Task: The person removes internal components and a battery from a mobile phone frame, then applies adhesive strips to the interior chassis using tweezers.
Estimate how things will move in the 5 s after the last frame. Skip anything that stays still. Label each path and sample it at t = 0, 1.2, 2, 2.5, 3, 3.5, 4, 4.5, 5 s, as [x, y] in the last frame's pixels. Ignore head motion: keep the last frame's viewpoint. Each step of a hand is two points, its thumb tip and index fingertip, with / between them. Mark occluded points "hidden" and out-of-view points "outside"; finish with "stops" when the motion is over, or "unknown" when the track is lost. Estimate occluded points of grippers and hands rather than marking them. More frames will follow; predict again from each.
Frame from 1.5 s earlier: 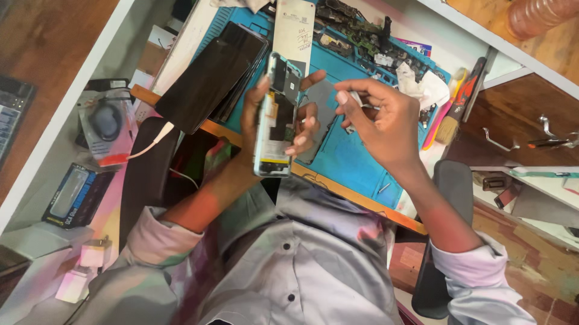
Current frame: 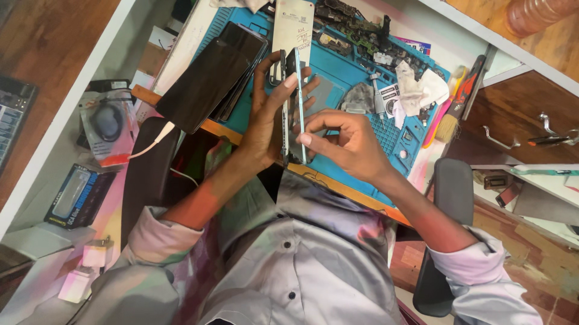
phone chassis with circuit board: [286, 108] [274, 112] [295, 120] [300, 124] stops
light blue phone housing frame: [299, 107] [287, 110] [312, 118] [322, 124] [326, 125] [323, 125] [325, 127] stops
left hand: [291, 83]/[281, 54] [265, 78]/[298, 66] [291, 87]/[297, 61] [301, 93]/[306, 67] [303, 102]/[305, 70] [302, 98]/[307, 71] [302, 99]/[310, 70] [302, 96]/[312, 71] [299, 91]/[310, 68]
right hand: [304, 139]/[301, 137] [299, 142]/[298, 121] [303, 127]/[313, 81] [308, 119]/[313, 103] [315, 115]/[321, 104] [310, 116]/[315, 98] [310, 116]/[313, 98] [312, 118]/[313, 98] [321, 108]/[333, 67]

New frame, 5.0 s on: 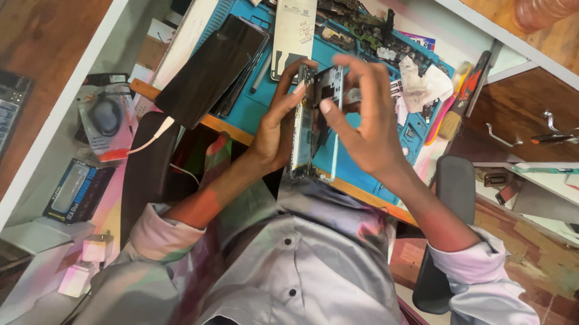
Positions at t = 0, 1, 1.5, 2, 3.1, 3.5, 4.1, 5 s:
phone chassis with circuit board: [302, 122] [294, 124] [290, 120] [282, 112] [325, 182] [326, 187] [325, 193] [308, 152]
light blue phone housing frame: [330, 122] [338, 125] [339, 122] [340, 116] [392, 173] [389, 188] [387, 197] [412, 134]
white battery with yellow edges: hidden [295, 137] [290, 130] [282, 122] [322, 193] [323, 201] [323, 207] [297, 173]
left hand: [301, 86]/[312, 62] [283, 92]/[311, 72] [272, 82]/[308, 64] [259, 73]/[298, 52] [351, 155]/[362, 167] [354, 167]/[367, 180] [353, 171]/[365, 188] [312, 121]/[334, 88]
right hand: [323, 103]/[337, 61] [349, 84]/[350, 66] [352, 83]/[351, 63] [360, 77]/[356, 61] [415, 111]/[407, 98] [416, 124]/[406, 116] [415, 133]/[403, 121] [480, 80]/[460, 83]

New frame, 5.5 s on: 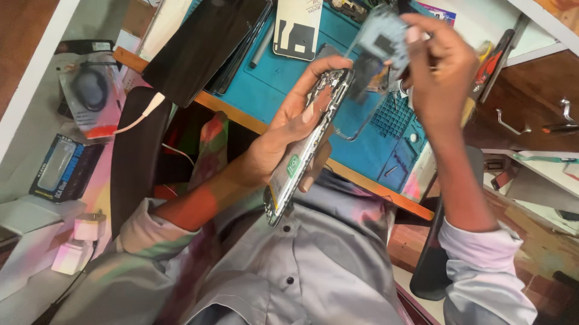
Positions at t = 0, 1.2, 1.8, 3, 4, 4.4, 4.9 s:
phone chassis with circuit board: [308, 144] [278, 127] [286, 113] [300, 99] [305, 110] [306, 113] [290, 96]
light blue phone housing frame: [371, 70] [336, 64] stops
white battery with yellow edges: [291, 167] hidden hidden [303, 118] [306, 126] [306, 132] [293, 113]
short orange flex cable: hidden [286, 164] [301, 159] hidden hidden hidden hidden
left hand: [309, 112]/[342, 62] [246, 52]/[325, 84] [244, 56]/[313, 56] [264, 57]/[329, 53] [267, 56]/[332, 56] [278, 63]/[339, 61] [241, 42]/[318, 39]
right hand: [410, 30]/[405, 18] [345, 72]/[342, 57] [321, 144]/[301, 142] [308, 121]/[295, 108] [324, 95]/[327, 83] [323, 94]/[335, 87] [298, 126]/[302, 106]

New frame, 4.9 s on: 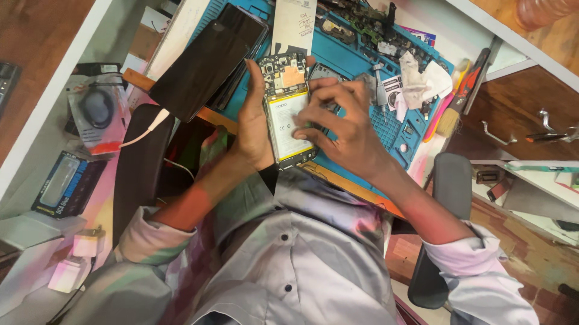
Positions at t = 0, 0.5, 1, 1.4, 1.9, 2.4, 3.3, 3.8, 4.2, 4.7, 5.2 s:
phone chassis with circuit board: [288, 110] [282, 106] [286, 115] [272, 105] [274, 108] [278, 108] [282, 112] [283, 120] [284, 115] [284, 113] [264, 108]
white battery with yellow edges: [290, 125] [285, 121] [289, 129] [280, 115] [287, 128] [290, 127] [288, 127] [288, 136] [295, 138] [295, 136] [264, 122]
left hand: [243, 62]/[313, 59] [235, 67]/[298, 53] [236, 75]/[298, 64] [256, 64]/[282, 61] [293, 95]/[290, 67] [307, 100]/[293, 70] [269, 87]/[293, 87] [237, 89]/[302, 91] [277, 108]/[308, 93] [261, 123]/[305, 84] [232, 93]/[250, 42]
right hand: [295, 138]/[299, 118] [303, 126]/[312, 111] [315, 127]/[322, 120] [319, 116]/[318, 104] [302, 119]/[312, 122] [309, 114]/[320, 116] [305, 120]/[316, 117] [311, 132]/[328, 151] [313, 130]/[334, 149] [316, 127]/[340, 148] [318, 166]/[329, 174]

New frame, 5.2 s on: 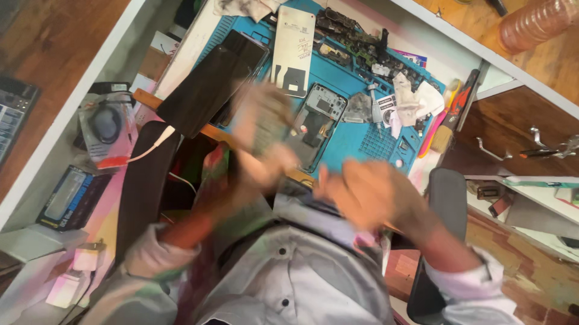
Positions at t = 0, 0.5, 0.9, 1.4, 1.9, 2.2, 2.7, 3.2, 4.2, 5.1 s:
phone chassis with circuit board: [269, 125] [277, 133] [279, 136] [277, 134] [276, 137] [275, 138] [237, 105] [252, 113] [274, 127] [293, 128]
white battery with yellow edges: [269, 137] [291, 151] [289, 156] [293, 162] [299, 166] [300, 169] [281, 151] [293, 144] [366, 128] [367, 138]
left hand: [240, 111]/[257, 66] [216, 126]/[297, 97] [208, 114]/[299, 113] [276, 135]/[305, 121] [300, 146]/[309, 131] [308, 144]/[311, 133] [269, 104]/[270, 89] [284, 105]/[271, 92] [236, 75]/[294, 81] [256, 91]/[308, 88]
right hand: [319, 178]/[329, 185] [289, 162]/[316, 125] [308, 144]/[332, 156] [313, 149]/[337, 164] [317, 151]/[342, 166] [317, 156]/[343, 171] [302, 180]/[306, 140] [299, 152]/[311, 140] [371, 116]/[377, 130] [292, 157]/[302, 141]

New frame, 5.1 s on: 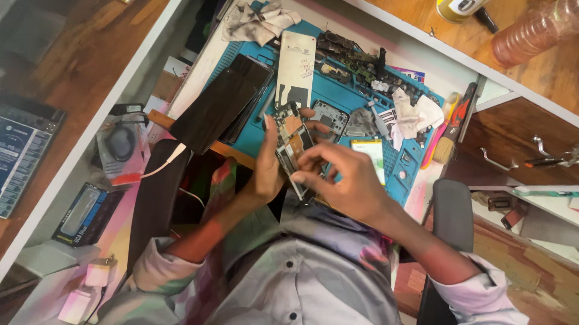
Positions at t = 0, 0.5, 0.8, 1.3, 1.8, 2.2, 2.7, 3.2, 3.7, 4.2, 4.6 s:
phone chassis with circuit board: [297, 149] [297, 154] [297, 156] [312, 172] [309, 176] [307, 172] [294, 157] [287, 158] [274, 146] [280, 144] [285, 146]
short orange flex cable: hidden hidden [287, 159] [307, 178] [305, 180] [304, 180] [306, 184] [309, 202] [312, 217] [483, 141] hidden
left hand: [262, 116]/[310, 112] [260, 126]/[315, 120] [258, 113]/[316, 116] [281, 128]/[327, 134] [284, 134]/[323, 143] [274, 117]/[315, 151] [245, 109]/[311, 116] [239, 109]/[305, 114] [220, 106]/[280, 99] [229, 100]/[293, 107] [246, 101]/[302, 116]
right hand: [297, 177]/[306, 161] [297, 179]/[296, 165] [299, 178]/[292, 163] [308, 164]/[312, 150] [320, 164]/[314, 148] [308, 170]/[315, 163] [315, 184]/[311, 178] [323, 169]/[313, 138] [309, 212]/[303, 202] [480, 147]/[476, 147] [449, 204]/[447, 205]

